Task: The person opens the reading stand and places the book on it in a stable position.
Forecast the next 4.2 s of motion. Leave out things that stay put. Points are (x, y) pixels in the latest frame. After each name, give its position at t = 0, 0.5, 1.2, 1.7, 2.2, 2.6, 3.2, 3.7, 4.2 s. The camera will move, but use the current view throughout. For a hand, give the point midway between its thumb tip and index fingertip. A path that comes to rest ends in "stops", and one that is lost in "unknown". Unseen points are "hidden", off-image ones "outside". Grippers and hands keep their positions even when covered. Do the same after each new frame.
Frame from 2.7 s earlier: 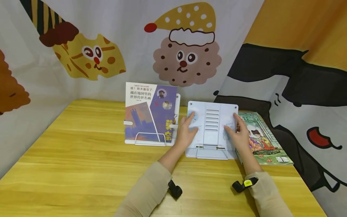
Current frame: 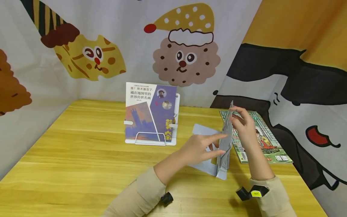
left hand: (227, 145) (205, 141) (205, 155) (203, 154) (202, 153) (201, 153) (202, 153) (204, 147) (222, 138)
right hand: (232, 113) (232, 111) (231, 107) (231, 108) (230, 108) (226, 109) (212, 114) (216, 108) (208, 101)

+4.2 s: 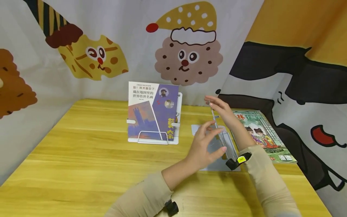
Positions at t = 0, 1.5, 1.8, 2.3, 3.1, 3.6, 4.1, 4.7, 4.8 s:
light blue reading stand: (221, 140) (218, 137) (215, 129) (211, 121) (207, 119) (211, 122) stops
left hand: (225, 137) (201, 114) (201, 107) (199, 99) (202, 120) (225, 141) (235, 147) (242, 146) (244, 147)
right hand: (210, 100) (234, 113) (234, 108) (231, 101) (230, 114) (241, 131) (264, 134) (281, 140) (281, 141)

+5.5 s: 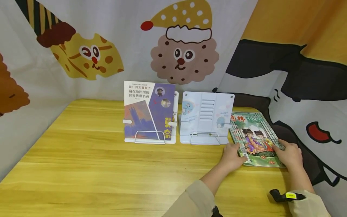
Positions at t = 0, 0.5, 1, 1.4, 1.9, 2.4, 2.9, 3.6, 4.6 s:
green illustrated magazine: (255, 139) (258, 138) (264, 137) (266, 134) (271, 119) (264, 114) (248, 98) (229, 80) (222, 89)
left hand: (245, 151) (245, 152) (253, 153) (251, 150) (239, 137) (228, 119) (213, 100) (197, 82) (195, 92)
right hand: (279, 142) (278, 143) (278, 140) (286, 136) (299, 126) (297, 121) (278, 106) (254, 86) (244, 95)

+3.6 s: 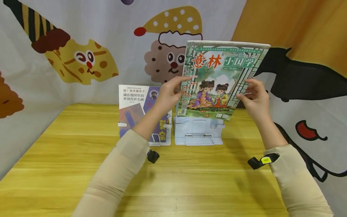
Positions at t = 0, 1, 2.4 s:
green illustrated magazine: (219, 81) (213, 91) (201, 106)
left hand: (189, 84) (188, 94) (182, 103)
right hand: (243, 87) (235, 96) (223, 106)

